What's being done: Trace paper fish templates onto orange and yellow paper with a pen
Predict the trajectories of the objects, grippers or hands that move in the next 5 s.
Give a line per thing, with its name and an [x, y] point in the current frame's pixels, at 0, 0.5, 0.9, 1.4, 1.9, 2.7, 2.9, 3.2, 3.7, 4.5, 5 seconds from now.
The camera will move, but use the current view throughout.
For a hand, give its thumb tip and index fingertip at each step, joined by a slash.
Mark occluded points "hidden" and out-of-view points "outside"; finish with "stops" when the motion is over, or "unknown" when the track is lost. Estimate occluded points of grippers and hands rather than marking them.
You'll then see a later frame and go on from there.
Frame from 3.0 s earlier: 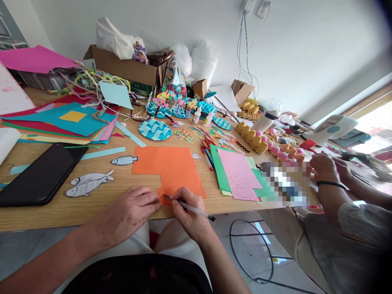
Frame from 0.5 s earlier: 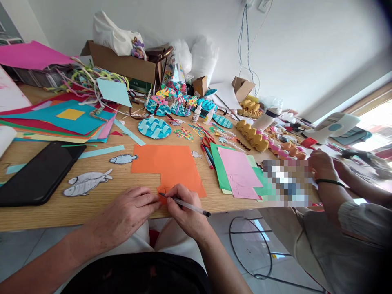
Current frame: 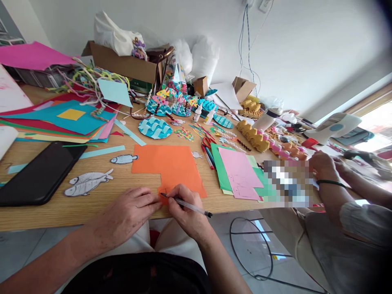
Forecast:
clear pen with black tip: [186, 204] [186, 204] [209, 201] [198, 206] stops
left hand: [152, 206]/[165, 205] [152, 207]/[165, 205] [150, 205]/[164, 205] [165, 203]/[174, 204] stops
right hand: [172, 200]/[168, 201] [172, 200]/[168, 201] [191, 193]/[188, 194] [184, 197]/[180, 197] [181, 197]/[176, 197] stops

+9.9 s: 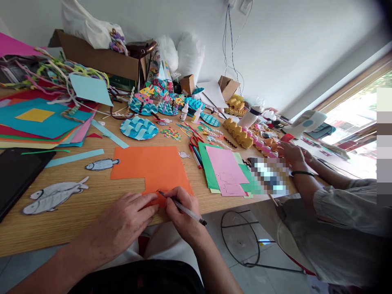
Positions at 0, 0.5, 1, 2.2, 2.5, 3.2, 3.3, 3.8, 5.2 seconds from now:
clear pen with black tip: [182, 207] [183, 208] [182, 208] [183, 207] [183, 207] [184, 207] [183, 208] [196, 212] [186, 220]
right hand: [169, 200]/[164, 200] [169, 199]/[165, 200] [169, 199]/[165, 199] [170, 200]/[165, 200] [170, 199]/[166, 201] [171, 198]/[166, 199] [170, 199]/[166, 200] [178, 204]/[175, 205] [170, 213]/[165, 215]

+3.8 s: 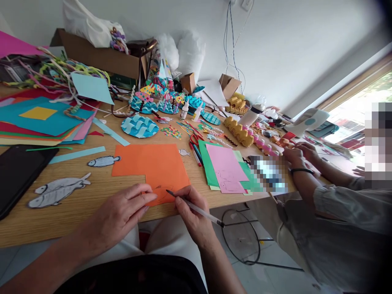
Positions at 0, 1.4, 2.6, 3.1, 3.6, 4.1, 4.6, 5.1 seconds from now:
clear pen with black tip: [195, 207] [185, 215] [186, 214] [187, 214] stops
left hand: [145, 204]/[158, 200] [145, 211]/[156, 209] stops
right hand: [177, 199]/[175, 201] [169, 209]/[165, 210] [169, 209]/[164, 210] [171, 208]/[167, 210] stops

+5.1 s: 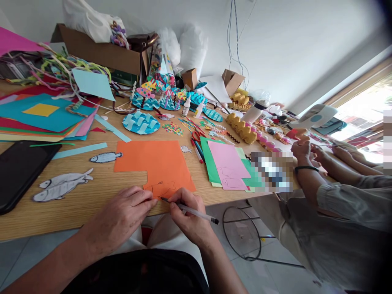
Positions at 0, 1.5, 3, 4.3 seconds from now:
clear pen with black tip: [190, 211] [191, 210] [219, 221] [210, 207]
left hand: [145, 205]/[158, 204] [145, 206]/[157, 205] [128, 207]/[141, 200] [91, 174]/[102, 165]
right hand: [173, 205]/[170, 207] [175, 205]/[172, 208] [203, 202]/[198, 200] [199, 194]/[195, 188]

